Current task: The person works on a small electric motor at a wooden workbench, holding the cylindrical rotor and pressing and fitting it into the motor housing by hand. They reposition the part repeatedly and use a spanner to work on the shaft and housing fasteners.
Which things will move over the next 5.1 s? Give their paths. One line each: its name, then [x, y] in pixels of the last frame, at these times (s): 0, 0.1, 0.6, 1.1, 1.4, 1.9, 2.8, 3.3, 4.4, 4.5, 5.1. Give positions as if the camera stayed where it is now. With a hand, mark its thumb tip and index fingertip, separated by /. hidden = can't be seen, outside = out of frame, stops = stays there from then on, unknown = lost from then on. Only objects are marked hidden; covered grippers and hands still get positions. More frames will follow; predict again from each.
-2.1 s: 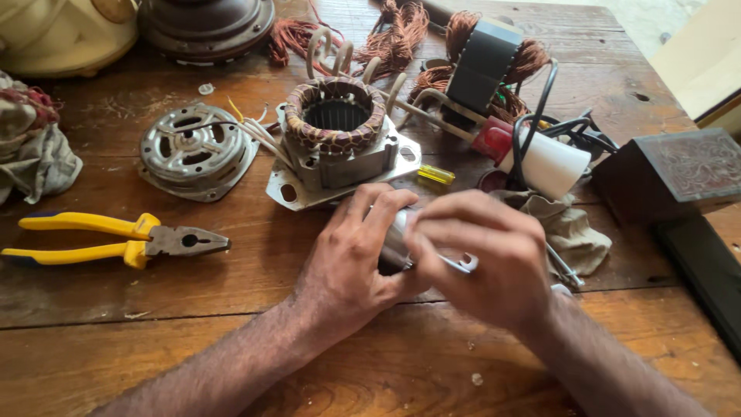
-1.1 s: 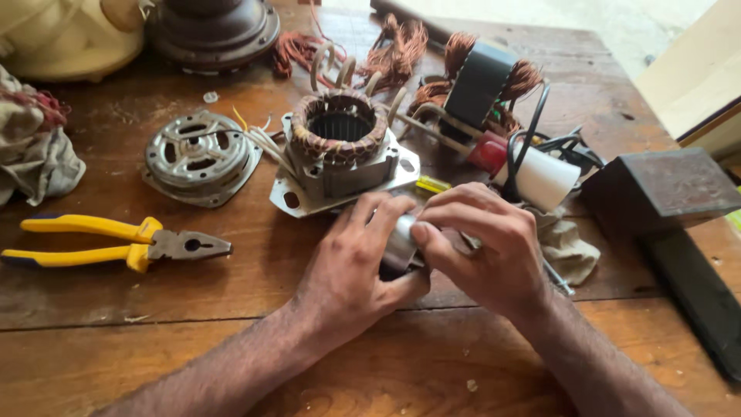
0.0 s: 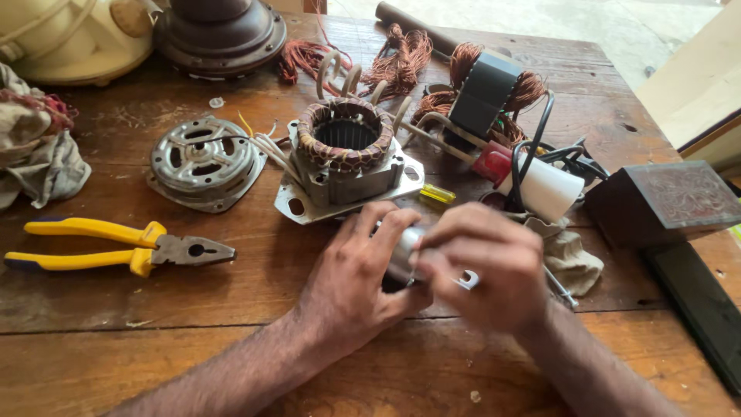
right hand: [430, 246]/[426, 245] [432, 231]/[428, 226] [440, 250]/[430, 248] [430, 248]/[430, 237] [430, 248]/[431, 237] [429, 246]/[430, 234] [429, 247]/[430, 236] [430, 267]/[426, 258] [410, 274]/[414, 258] [416, 269]/[411, 242] [426, 263]/[419, 247]

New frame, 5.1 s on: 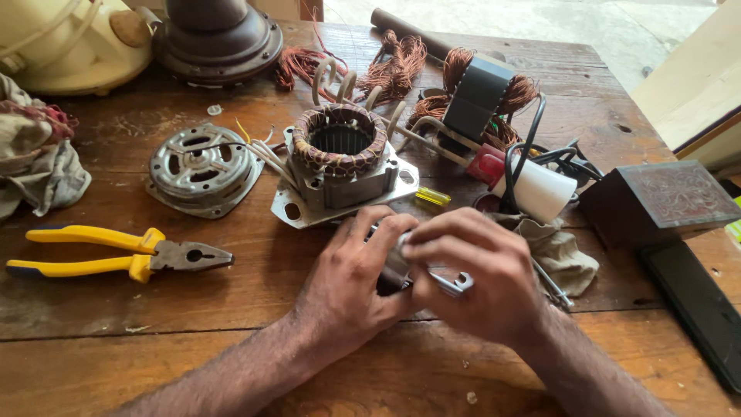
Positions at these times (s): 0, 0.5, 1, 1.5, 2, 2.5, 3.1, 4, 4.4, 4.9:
left hand: [425, 293]/[414, 223] [424, 291]/[414, 223] [422, 288]/[407, 222] [417, 288]/[411, 220] [421, 287]/[407, 224] [416, 288]/[406, 221] [417, 293]/[407, 223] [417, 286]/[405, 207] [421, 297]/[404, 200] [425, 290]/[409, 196]
right hand: [421, 265]/[414, 249] [424, 265]/[418, 252] [427, 266]/[419, 253] [423, 273]/[422, 265] [424, 262]/[420, 254] [425, 254]/[416, 245] [426, 250]/[416, 247] [420, 248]/[422, 243] [423, 235]/[415, 222] [427, 232]/[422, 218]

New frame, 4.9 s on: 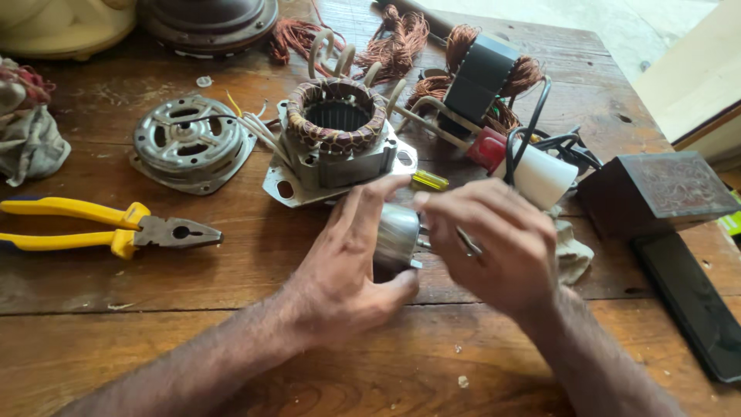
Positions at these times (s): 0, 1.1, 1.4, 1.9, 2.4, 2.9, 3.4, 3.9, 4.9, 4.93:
left hand: [418, 273]/[406, 176] [419, 251]/[407, 199] [416, 258]/[407, 204] [416, 276]/[412, 216] [411, 282]/[409, 207] [416, 281]/[412, 208] stops
right hand: [423, 214]/[418, 199] [409, 237]/[417, 233] [407, 236]/[415, 228] [408, 232]/[415, 228] [409, 228]/[418, 223] [416, 218]/[420, 196] [484, 165]/[480, 137] [469, 219]/[460, 207] [436, 259]/[427, 247] [436, 260]/[428, 247]

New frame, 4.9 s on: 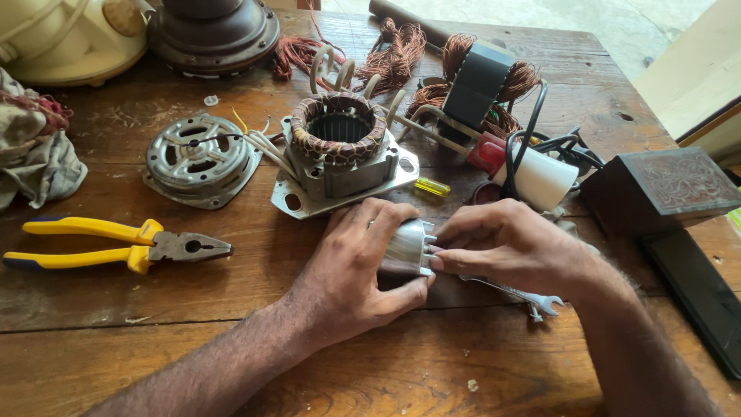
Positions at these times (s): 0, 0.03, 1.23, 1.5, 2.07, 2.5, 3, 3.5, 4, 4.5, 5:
small piece of sandpaper: hidden hidden hidden hidden [443, 267] [442, 264] [441, 261] [440, 257] [461, 225] stops
silver open-ended spanner: [513, 292] [513, 292] hidden hidden hidden hidden [507, 300] [535, 304] stops
left hand: [425, 284]/[413, 215] [424, 284]/[413, 214] [410, 302]/[418, 222] [410, 302]/[417, 221] [412, 303]/[419, 221] [411, 300]/[418, 220] [409, 305]/[415, 225] [427, 295]/[414, 208] [431, 280]/[410, 205] [429, 283]/[413, 208] [432, 286]/[419, 190]
right hand: [441, 264]/[432, 252] [441, 264]/[432, 252] [434, 286]/[436, 278] [429, 284]/[430, 271] [431, 288]/[442, 273] [424, 282]/[431, 276] [427, 284]/[432, 296] [438, 276]/[428, 260] [454, 244]/[446, 214] [437, 278]/[434, 246] [476, 234]/[473, 225]

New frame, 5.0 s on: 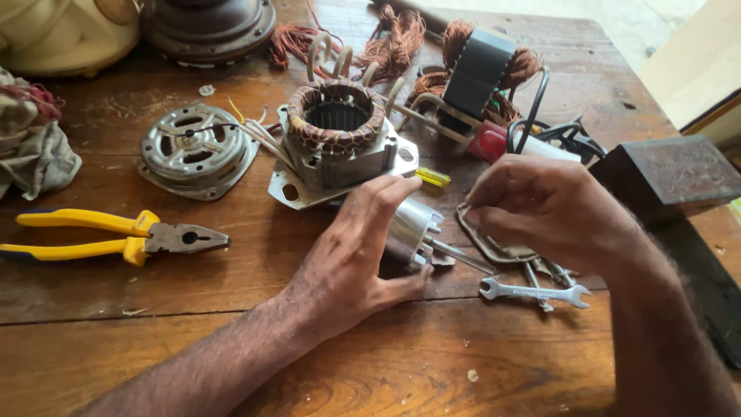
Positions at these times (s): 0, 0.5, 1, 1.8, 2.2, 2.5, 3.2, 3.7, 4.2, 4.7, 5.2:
small piece of sandpaper: [464, 212] [465, 210] [466, 208] [465, 211] [453, 206] [455, 210] [462, 192] [454, 215] [449, 241] stops
left hand: [432, 277]/[418, 179] [426, 276]/[420, 188] [427, 281]/[418, 188] [425, 281]/[422, 195] stops
right hand: [476, 225]/[473, 216] [460, 250]/[446, 234] [479, 206]/[476, 200] [480, 212]/[471, 197] [471, 220]/[454, 192] [473, 220]/[453, 193] [484, 194]/[469, 196] [477, 219]/[463, 212] [465, 241]/[456, 240] [464, 252]/[450, 236] [456, 254]/[441, 232]

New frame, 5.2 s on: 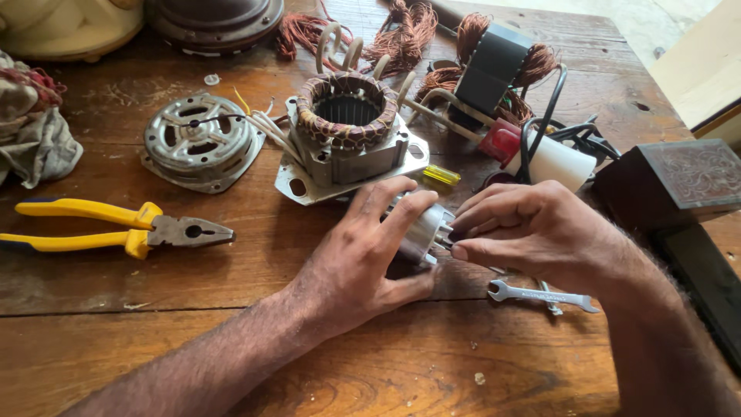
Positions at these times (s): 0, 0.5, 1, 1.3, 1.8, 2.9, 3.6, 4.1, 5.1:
small piece of sandpaper: [456, 239] [455, 245] [448, 254] [444, 245] [447, 252] hidden hidden hidden hidden
left hand: [432, 277]/[431, 194] [430, 279]/[432, 194] [427, 283]/[433, 199] [423, 285]/[434, 201] [431, 282]/[435, 198] [430, 286]/[443, 208] [439, 297]/[426, 211] [443, 292]/[432, 207] [427, 266]/[432, 190]
right hand: [463, 253]/[447, 230] [452, 259]/[446, 242] [446, 269]/[441, 259] [453, 255]/[450, 267] [462, 261]/[456, 259] [460, 273]/[455, 279] [440, 255]/[440, 292] [440, 263]/[440, 285] [441, 248]/[441, 229]

